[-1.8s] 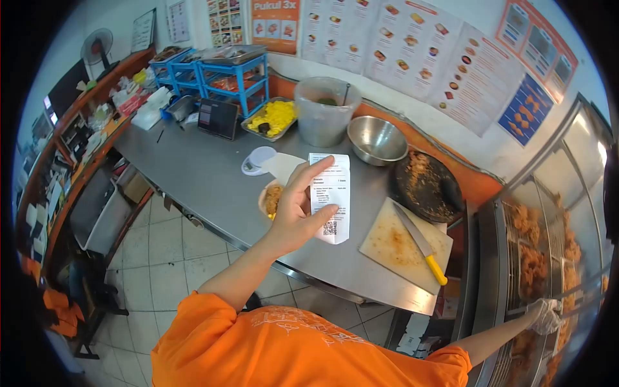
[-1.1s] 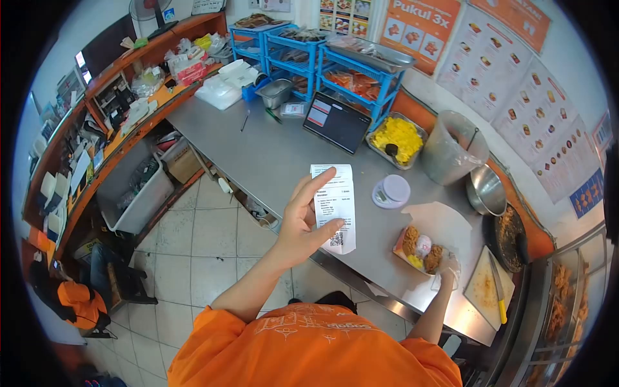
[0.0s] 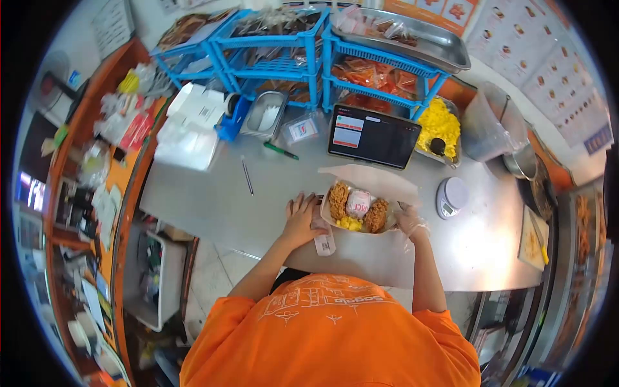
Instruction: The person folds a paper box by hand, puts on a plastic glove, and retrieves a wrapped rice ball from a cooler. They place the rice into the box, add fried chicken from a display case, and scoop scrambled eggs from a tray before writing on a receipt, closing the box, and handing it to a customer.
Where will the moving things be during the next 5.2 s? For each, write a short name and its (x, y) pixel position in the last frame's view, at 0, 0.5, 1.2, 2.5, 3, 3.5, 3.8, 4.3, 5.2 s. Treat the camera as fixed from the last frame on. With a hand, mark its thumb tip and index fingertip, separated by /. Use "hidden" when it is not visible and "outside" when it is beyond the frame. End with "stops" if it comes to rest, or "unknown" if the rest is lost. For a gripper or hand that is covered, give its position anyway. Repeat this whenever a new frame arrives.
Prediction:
white paper receipt: (322, 232) (327, 227) (327, 227) (327, 227) (327, 227) (331, 225) (324, 222) (305, 222) (303, 219)
green pen: (280, 150) (280, 150) (280, 150) (280, 150) (286, 159) (291, 169) (319, 260) (362, 251) (325, 232)
clear plastic glove: (409, 222) (416, 284) (394, 248) (406, 125) (427, 169) stops
left hand: (324, 235)/(318, 201) (337, 148)/(333, 138) (370, 257)/(374, 227) (397, 129)/(397, 128) (409, 130)/(400, 131) (288, 172)/(289, 164) (327, 237)/(327, 237) (304, 239)/(305, 219) unknown
right hand: (395, 212)/(395, 203) (413, 262)/(411, 263) (402, 231)/(407, 226) (419, 245)/(414, 235) (411, 267)/(407, 266) (336, 243)/(339, 229) (334, 251)/(340, 242) (340, 245)/(338, 246) (309, 227)/(315, 228)

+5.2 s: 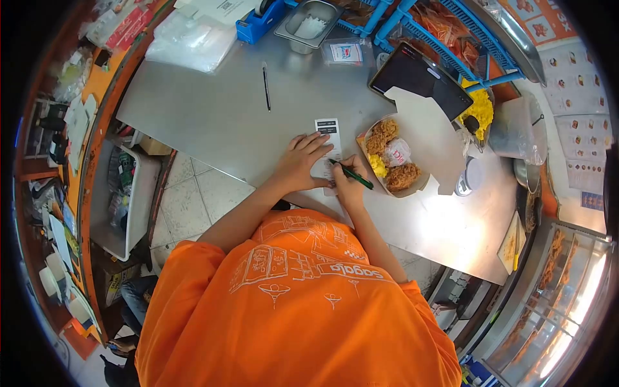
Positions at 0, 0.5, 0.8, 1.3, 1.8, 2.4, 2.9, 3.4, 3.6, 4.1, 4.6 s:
white paper receipt: (330, 154) (330, 151) (331, 152) (330, 154) (330, 155) (331, 155) (331, 156) (332, 156) (350, 157) stops
paper meal box with chicken, rice and egg: (396, 155) (396, 155) (396, 155) (396, 155) (396, 155) (396, 155) (396, 155) (396, 155) (396, 155) (391, 156) (386, 182)
green pen: (352, 174) (348, 174) (345, 173) (352, 175) (353, 176) (355, 182) (356, 182) (357, 181) (340, 154) (340, 170) (340, 170)
right hand: (336, 165)/(342, 168) (330, 167)/(335, 169) (330, 166)/(336, 169) (342, 164)/(347, 167) (337, 168)/(343, 171) (343, 169)/(349, 173) (340, 172)/(346, 177) (340, 170)/(346, 173) (349, 164)/(363, 156) (459, 170)/(463, 162) (445, 189)/(447, 184)

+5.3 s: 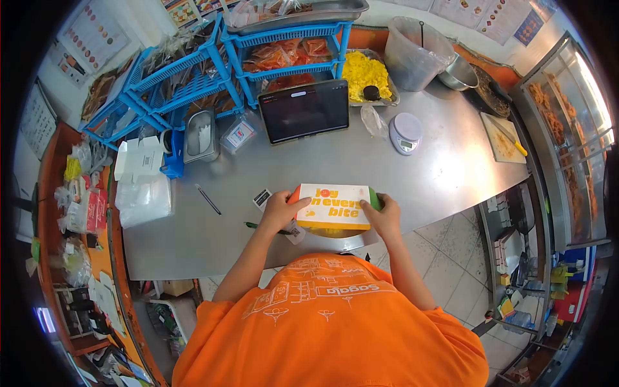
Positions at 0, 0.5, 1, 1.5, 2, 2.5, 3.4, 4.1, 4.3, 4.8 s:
paper meal box with chicken, rice and egg: (335, 207) (335, 210) (333, 209) (336, 207) (333, 206) (344, 196) (179, 228) stops
left hand: (308, 201)/(296, 201) (312, 230)/(316, 214) (318, 236)/(316, 219) (319, 230)/(310, 223) (317, 231)/(311, 226) (327, 223)/(318, 216) (166, 255)/(157, 251) (167, 251)/(164, 249) (165, 252)/(162, 246) (170, 250)/(164, 250)
right hand: (365, 200)/(373, 197) (364, 228)/(364, 204) (362, 227)/(362, 213) (315, 216)/(315, 191) (379, 191)/(387, 176) (377, 173)/(376, 168) (172, 158)/(175, 163) (177, 245)/(179, 225) (173, 250)/(185, 222) (187, 245)/(187, 221)

